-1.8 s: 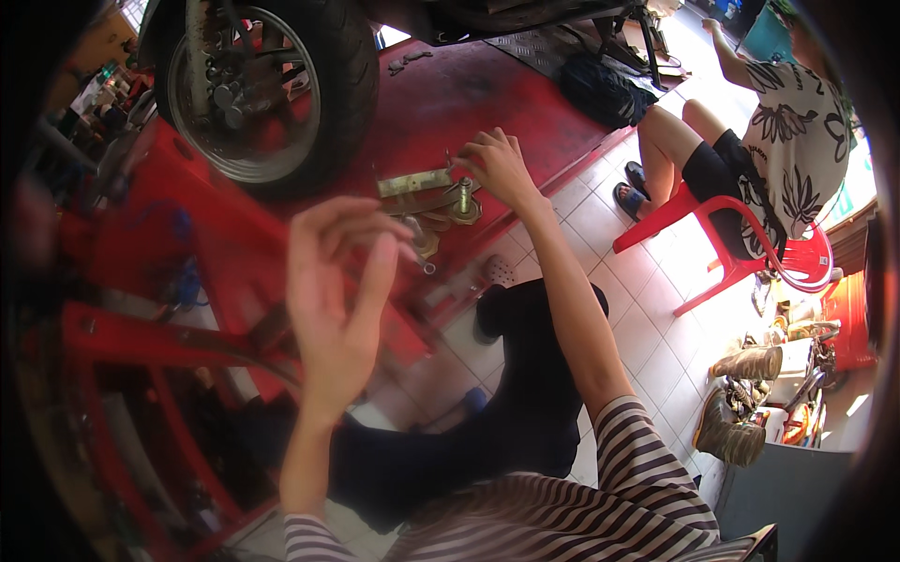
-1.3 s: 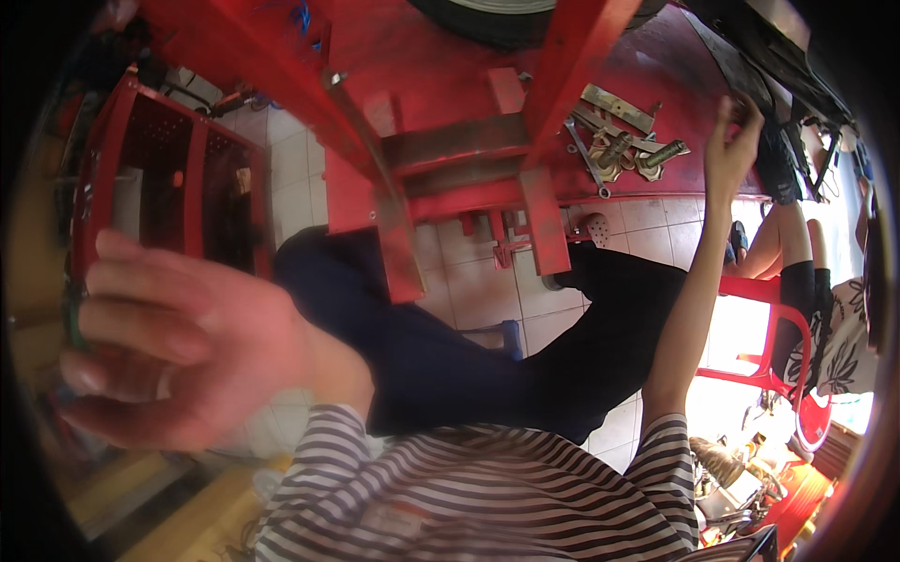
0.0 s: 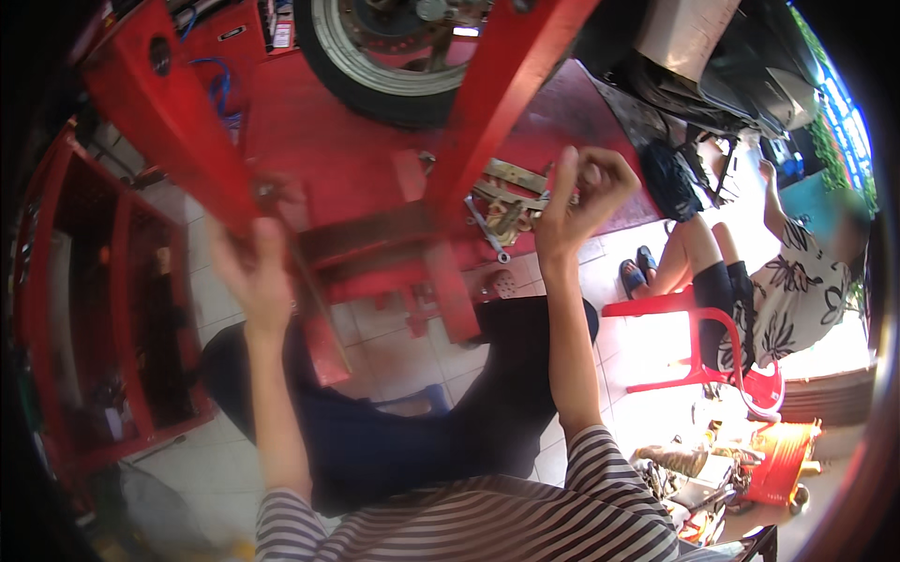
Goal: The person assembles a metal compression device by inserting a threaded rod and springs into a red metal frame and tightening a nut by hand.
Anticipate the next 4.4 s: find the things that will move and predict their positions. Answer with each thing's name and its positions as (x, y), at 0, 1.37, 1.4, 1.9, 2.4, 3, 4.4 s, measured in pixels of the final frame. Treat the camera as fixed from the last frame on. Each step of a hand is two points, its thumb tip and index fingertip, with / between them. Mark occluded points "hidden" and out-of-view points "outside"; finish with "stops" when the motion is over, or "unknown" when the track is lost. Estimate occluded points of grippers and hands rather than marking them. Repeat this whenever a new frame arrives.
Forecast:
silver combination wrench: (485, 229) hidden hidden hidden (513, 192) (423, 171) (318, 248)
long steel bolt: (264, 190) (264, 190) (264, 190) (264, 190) (264, 190) (264, 190) (246, 189)
right hand: (565, 154)/(590, 157) (487, 226)/(479, 200) (487, 224)/(478, 197) (486, 215)/(494, 194) (516, 189)/(520, 186) (436, 170)/(433, 162) (301, 283)/(324, 258)

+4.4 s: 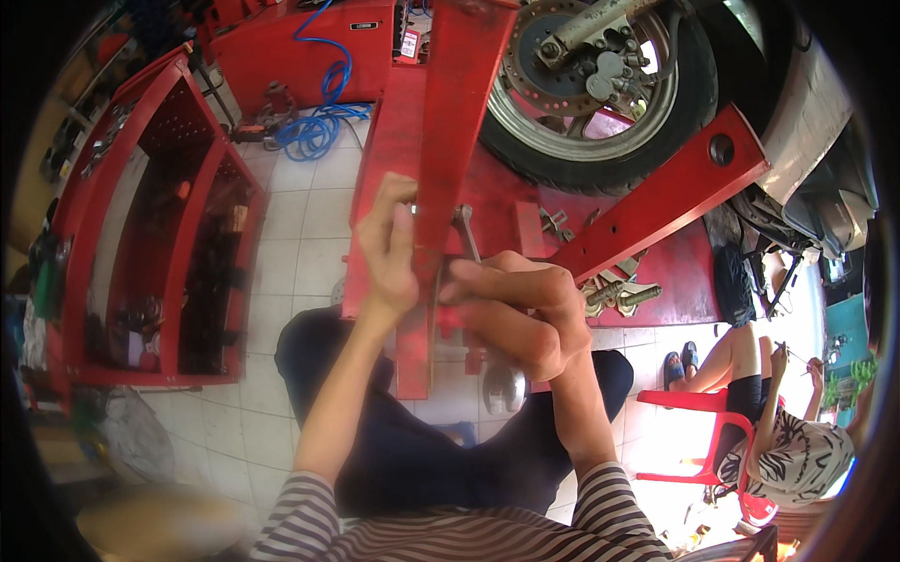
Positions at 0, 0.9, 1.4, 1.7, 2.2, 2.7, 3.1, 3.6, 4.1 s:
silver combination wrench: (485, 295) (506, 161) (505, 153) (499, 203) (488, 277) (561, 257) (536, 159) (532, 180) (527, 227)
long steel bolt: (413, 209) (429, 203) (429, 204) (426, 203) (435, 200) (425, 203) stops
left hand: (403, 207)/(427, 198) (421, 204)/(440, 191) (417, 205)/(437, 196) (418, 203)/(438, 191) (423, 200)/(443, 189) (416, 203)/(435, 192) (405, 200)/(408, 182) stops
right hand: (458, 321)/(482, 303) (515, 84)/(499, 110) (492, 97)/(483, 116) (501, 101)/(498, 93) (467, 321)/(455, 305) (583, 273)/(539, 256) (579, 110)/(532, 152) (539, 167)/(526, 174) (497, 248)/(505, 237)

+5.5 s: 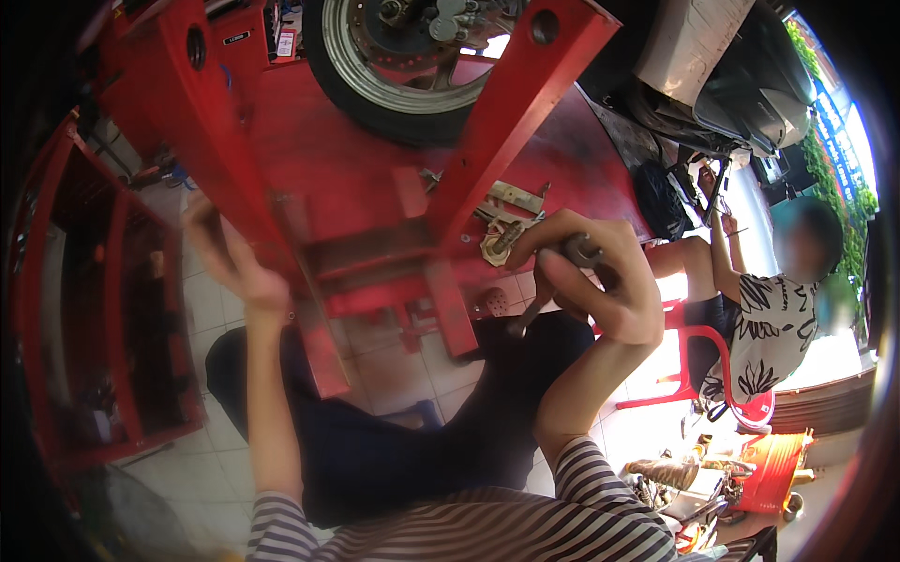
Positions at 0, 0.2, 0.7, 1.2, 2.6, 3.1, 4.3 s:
silver combination wrench: (551, 288) (528, 215) hidden hidden hidden hidden hidden
small steel hex nut: hidden hidden hidden hidden (275, 210) (281, 213) (293, 202)
left hand: (226, 215)/(225, 192) (215, 229)/(205, 196) (222, 226)/(206, 197) (240, 217)/(229, 191) (240, 235)/(237, 217) (239, 232)/(236, 220) (249, 224)/(249, 210)
right hand: (543, 247)/(526, 252) (519, 206)/(514, 214) (460, 227)/(444, 205) (481, 235)/(455, 212) (276, 210)/(294, 201) (289, 208)/(300, 178) (299, 219)/(308, 198)

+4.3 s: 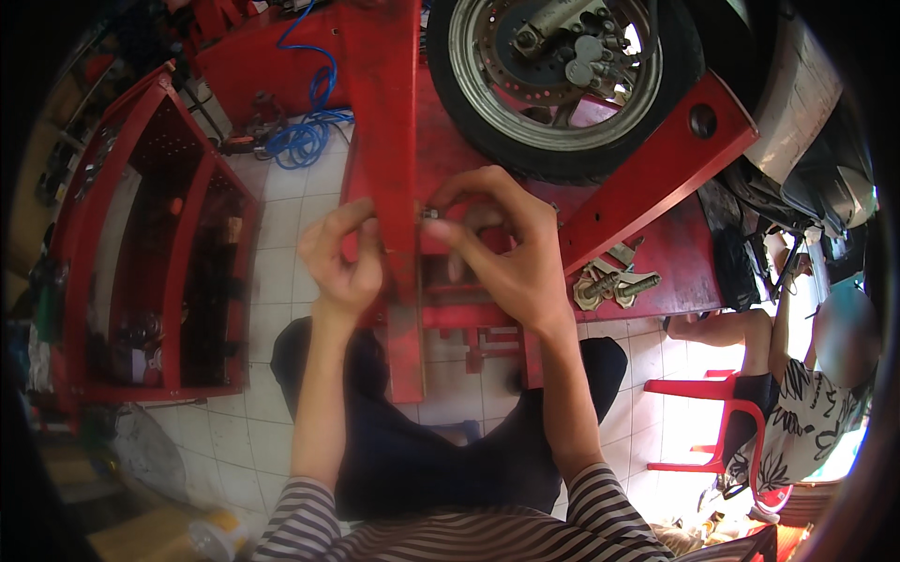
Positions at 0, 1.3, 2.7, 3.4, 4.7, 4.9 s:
small steel hex nut: (430, 214) (436, 205) (433, 203) (449, 216) hidden hidden
left hand: (367, 219)/(371, 205) (374, 236)/(370, 213) (363, 209)/(364, 209) (357, 213)/(355, 203) (321, 212)/(315, 205) (342, 212)/(334, 204)
right hand: (432, 231)/(444, 213) (436, 202)/(444, 198) (426, 207)/(445, 189) (450, 226)/(456, 202) (574, 265)/(572, 252) (534, 331)/(531, 323)

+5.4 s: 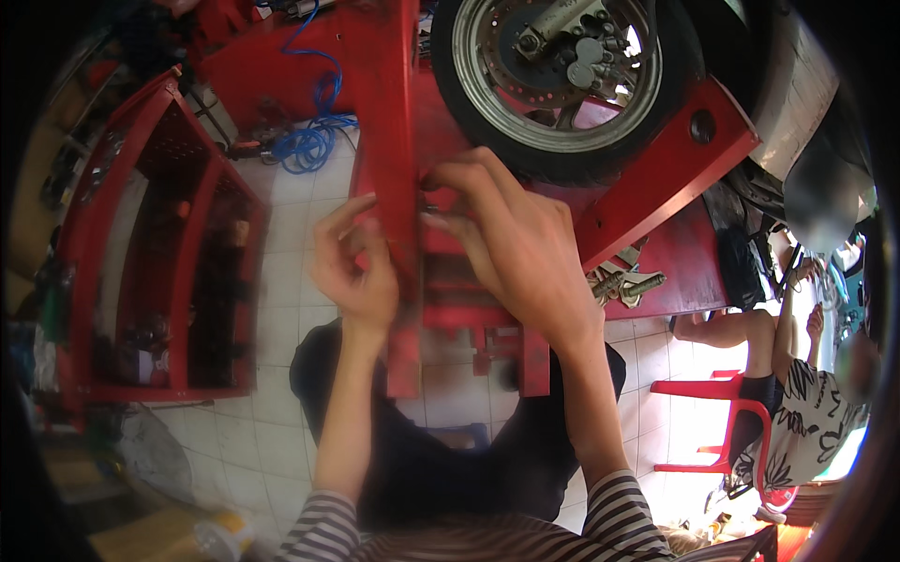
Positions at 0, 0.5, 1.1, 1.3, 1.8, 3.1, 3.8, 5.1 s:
small metal washer: (423, 205) (426, 205) (428, 205) (428, 206) (431, 206) (444, 200) (497, 312) hidden
left hand: (367, 218)/(364, 204) (408, 245)/(372, 221) (421, 240)/(368, 221) (420, 238)/(369, 220) (416, 235)/(367, 218) (414, 232)/(363, 213) (382, 226)/(357, 220) (353, 212)/(343, 191)
right hand: (443, 221)/(449, 184) (434, 220)/(445, 192) (437, 217)/(447, 189) (438, 215)/(450, 188) (444, 217)/(454, 188) (449, 209)/(463, 185) (500, 314)/(478, 312) (542, 340)/(545, 321)

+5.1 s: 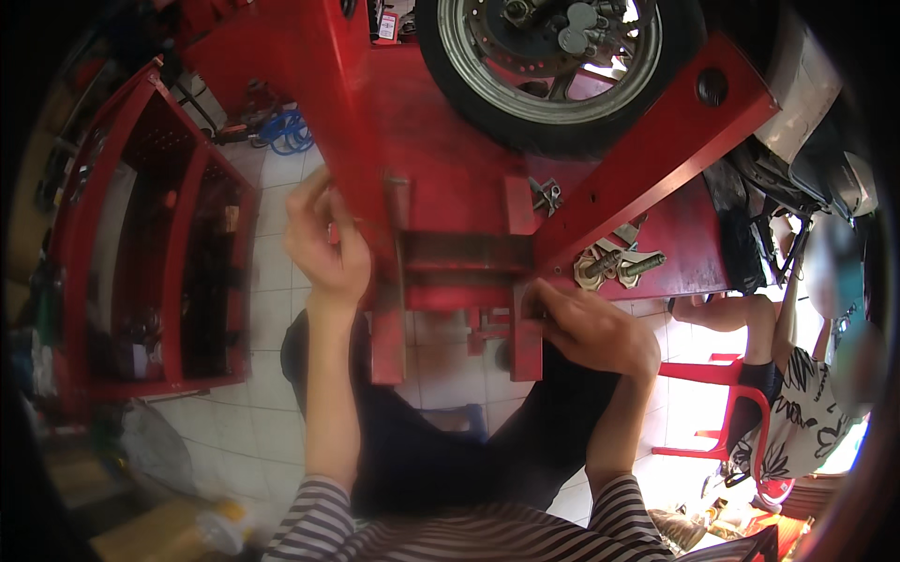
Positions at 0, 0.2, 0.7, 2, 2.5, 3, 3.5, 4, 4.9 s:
curved brass bar with holes: (401, 270) (401, 270) (403, 269) (398, 270) (399, 277) (414, 278) (405, 257) (407, 261) (487, 289)
long steel bolt: (399, 181) (406, 178) (411, 180) (393, 187) (388, 188) (334, 187) (334, 194) (342, 193) (332, 354)
left hand: (331, 189)/(320, 167) (342, 200)/(341, 167) (347, 197)/(350, 163) (334, 196)/(330, 170) (328, 190)/(329, 171) (321, 188)/(321, 170) (302, 183)/(326, 203) (301, 182)/(338, 206) (283, 335)/(319, 364)
right hand: (538, 322)/(541, 302) (459, 273)/(472, 261) (392, 213)/(413, 201) (394, 215)/(408, 200) (392, 220)/(409, 195) (409, 212)/(429, 183) (437, 206)/(451, 193) (494, 234)/(485, 206) (651, 260)/(605, 214)

